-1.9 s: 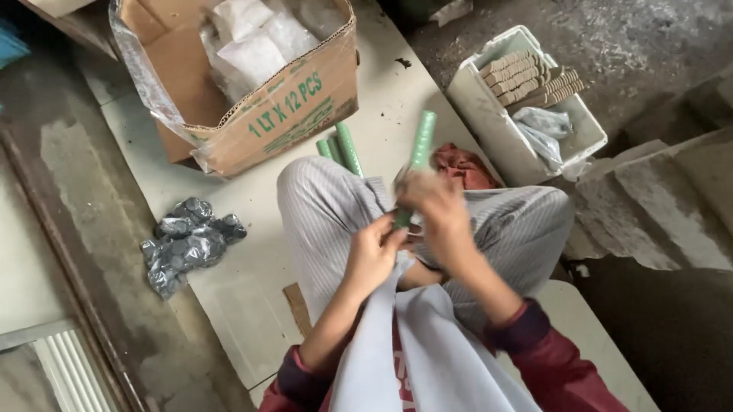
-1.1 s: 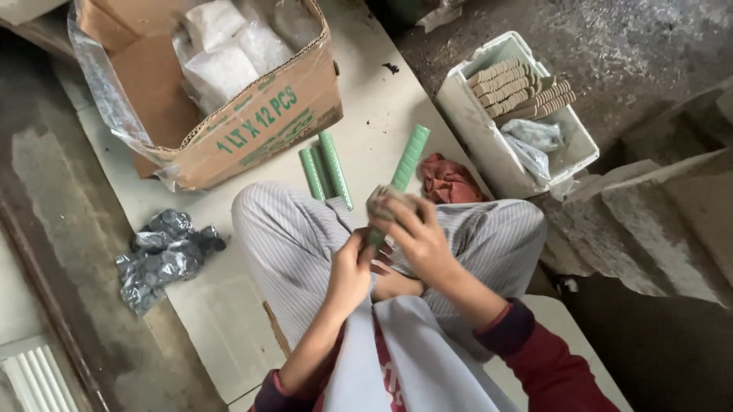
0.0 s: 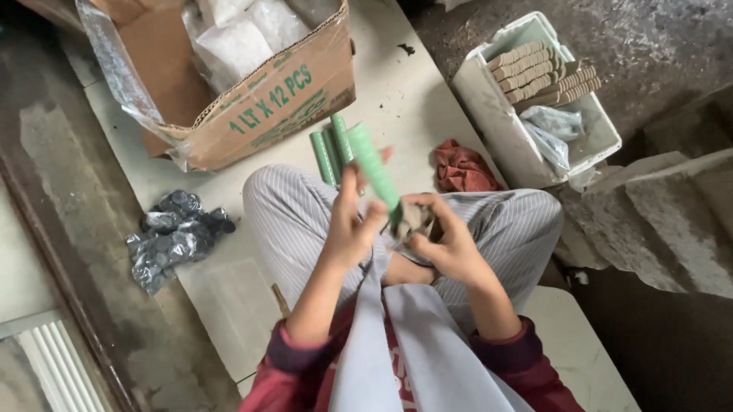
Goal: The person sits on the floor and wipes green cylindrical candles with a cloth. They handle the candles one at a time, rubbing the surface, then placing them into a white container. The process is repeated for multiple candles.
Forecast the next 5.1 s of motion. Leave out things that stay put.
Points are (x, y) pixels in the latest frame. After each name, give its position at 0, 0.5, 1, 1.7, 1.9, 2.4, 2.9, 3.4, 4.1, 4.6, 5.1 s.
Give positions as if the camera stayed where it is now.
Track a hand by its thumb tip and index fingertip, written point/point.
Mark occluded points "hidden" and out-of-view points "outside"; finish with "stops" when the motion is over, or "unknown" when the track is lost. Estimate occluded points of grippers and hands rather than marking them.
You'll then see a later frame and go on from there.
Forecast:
green glazed stick: (376, 174) (353, 190) (344, 180) (358, 175) (328, 168) (365, 176) (353, 173) (363, 174) (381, 163) (397, 208) (339, 148)
grey-brown wiping cloth: (412, 222) (421, 234) (368, 208) (379, 197) (387, 223) (421, 228) (399, 266) (372, 206) (385, 201) (399, 138) (376, 207)
left hand: (383, 204)/(374, 151) (300, 153)/(341, 147) (301, 145)/(343, 135) (322, 149)/(360, 137) (274, 137)/(311, 125) (315, 142)/(348, 117) (348, 171)/(337, 133) (352, 174)/(350, 135) (366, 155)/(387, 125) (390, 207)/(392, 165) (339, 148)/(321, 129)
right hand: (408, 242)/(407, 203) (414, 258)/(408, 219) (386, 230)/(348, 210) (393, 202)/(364, 179) (382, 251)/(365, 230) (415, 233)/(411, 207) (422, 273)/(386, 271) (401, 234)/(362, 192) (404, 216)/(367, 189) (429, 138)/(398, 122) (355, 183)/(362, 183)

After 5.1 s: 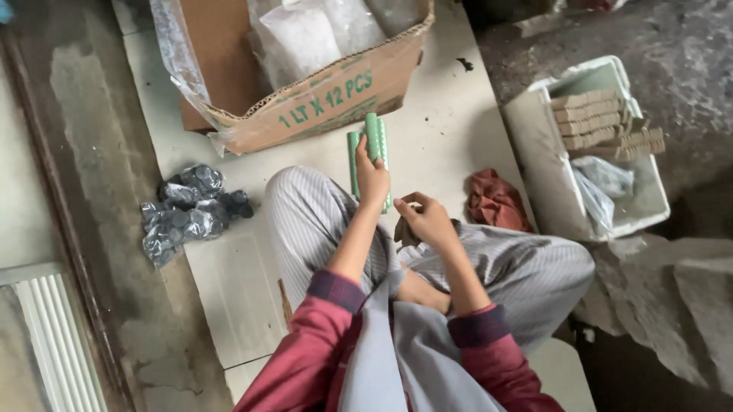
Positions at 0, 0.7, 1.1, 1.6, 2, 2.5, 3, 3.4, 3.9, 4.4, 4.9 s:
green glazed stick: (377, 158) (364, 158) (362, 155) hidden hidden hidden hidden hidden hidden hidden hidden
green glazed stick: hidden hidden hidden hidden hidden outside (442, 201) (445, 218) (482, 239) (466, 235) (491, 239)
grey-brown wiping cloth: (407, 230) hidden hidden hidden hidden hidden (481, 281) (512, 281) (501, 222) (474, 250) (554, 194)
red rag: (495, 201) (485, 190) (478, 157) (473, 164) stops
left hand: (377, 159)/(363, 135) (364, 161)/(355, 149) (361, 163)/(352, 152) (488, 119)/(497, 105) (590, 109)/(609, 106) (614, 118)/(627, 115) (475, 261)/(484, 243) (393, 276)/(442, 252) (432, 291)/(453, 280) (420, 273)/(428, 287) (440, 273)/(445, 274)
right hand: (391, 202)/(396, 202) (488, 208)/(507, 207) (480, 173)/(494, 163) (540, 137)/(552, 132) (636, 120)/(631, 122) outside (467, 283)/(468, 280) (520, 328)/(520, 297) (476, 254)/(464, 233) (444, 293)/(426, 266) (502, 231)/(499, 223)

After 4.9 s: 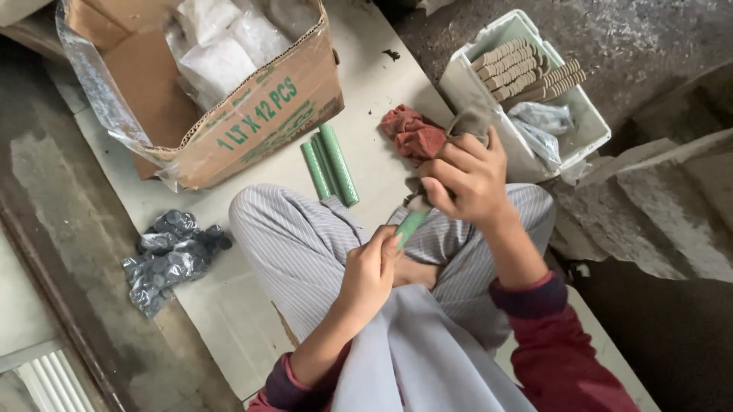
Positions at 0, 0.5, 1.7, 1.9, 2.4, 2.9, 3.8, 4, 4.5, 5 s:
green glazed stick: (431, 195) (428, 203) (412, 211) (409, 219) (402, 211) (362, 151) (346, 154) stops
grey-brown wiping cloth: (464, 135) (453, 154) (419, 157) (465, 134) (421, 153) (371, 203) (388, 176) (386, 175) (437, 187) (437, 183)
left hand: (393, 238)/(402, 239) (385, 218)/(398, 222) (386, 235)/(410, 264) (386, 239)/(404, 272) (385, 234)/(406, 261) (359, 173)/(350, 167) (354, 183)/(322, 175) (355, 184)/(322, 174) (399, 119)/(390, 95) (539, 55)/(537, 54)
right hand: (429, 180)/(432, 177) (462, 130)/(475, 167) (410, 195)/(402, 190) (484, 114)/(469, 126) (406, 162)/(409, 166) (365, 187)/(368, 177) (358, 181)/(361, 169) (358, 179)/(361, 171) (437, 163)/(432, 153) (439, 158)/(431, 158)

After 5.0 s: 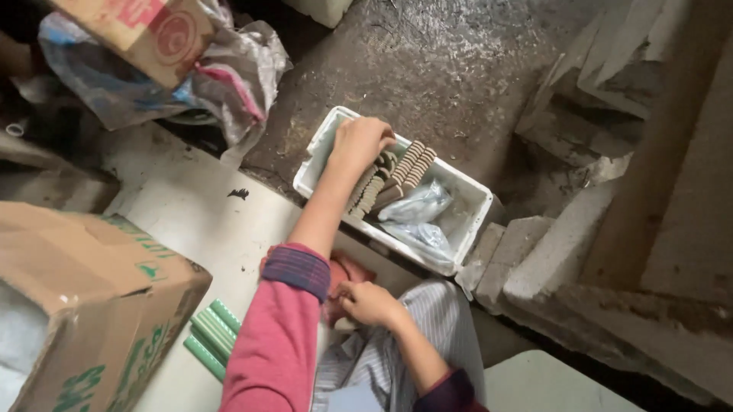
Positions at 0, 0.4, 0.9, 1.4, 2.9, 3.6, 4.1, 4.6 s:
green glazed stick: hidden hidden (387, 136) outside outside outside outside outside
grey-brown wiping cloth: (348, 334) (347, 327) (346, 319) (364, 384) outside outside outside outside
left hand: (391, 141)/(390, 139) (385, 151)/(382, 149) (382, 111)/(383, 109) outside outside outside outside outside
right hand: (339, 300)/(334, 295) (337, 299)/(338, 297) (338, 297)/(338, 301) (357, 344)/(328, 336) outside outside outside outside

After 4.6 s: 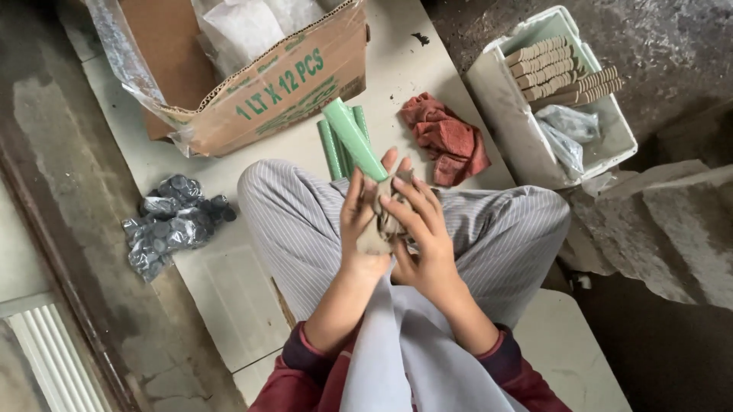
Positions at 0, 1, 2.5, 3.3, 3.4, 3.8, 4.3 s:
green glazed stick: (365, 160) (354, 148) hidden hidden hidden hidden hidden
grey-brown wiping cloth: (385, 220) hidden (433, 187) stops
left hand: (368, 183)/(360, 152) (345, 155)/(340, 155) (574, 40)/(574, 52) (570, 39)/(562, 38) (566, 35)/(558, 41) (547, 36)/(539, 40) (544, 31)/(547, 38)
right hand: (394, 226)/(382, 198) (355, 183)/(354, 177) (432, 173)/(432, 181) (438, 168)/(436, 178) stops

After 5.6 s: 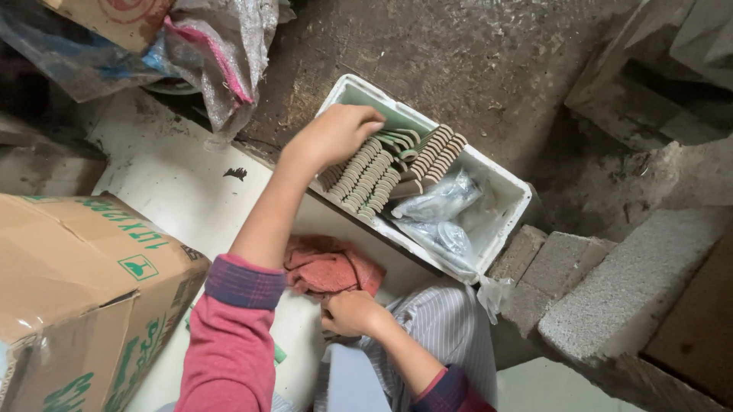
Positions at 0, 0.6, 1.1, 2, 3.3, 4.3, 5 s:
green glazed stick: hidden (364, 128) (358, 103) outside outside outside outside
grey-brown wiping cloth: (334, 334) (337, 333) (335, 330) outside outside outside outside
red rag: (332, 267) (332, 267) (332, 267) (332, 267) (313, 280) (511, 393) outside
left hand: (381, 124)/(382, 125) (369, 125)/(371, 121) (341, 72)/(362, 71) outside outside outside outside
right hand: (325, 319)/(335, 318) (323, 321)/(330, 318) (315, 318)/(326, 310) outside (326, 263)/(294, 258) (457, 339)/(460, 313) outside

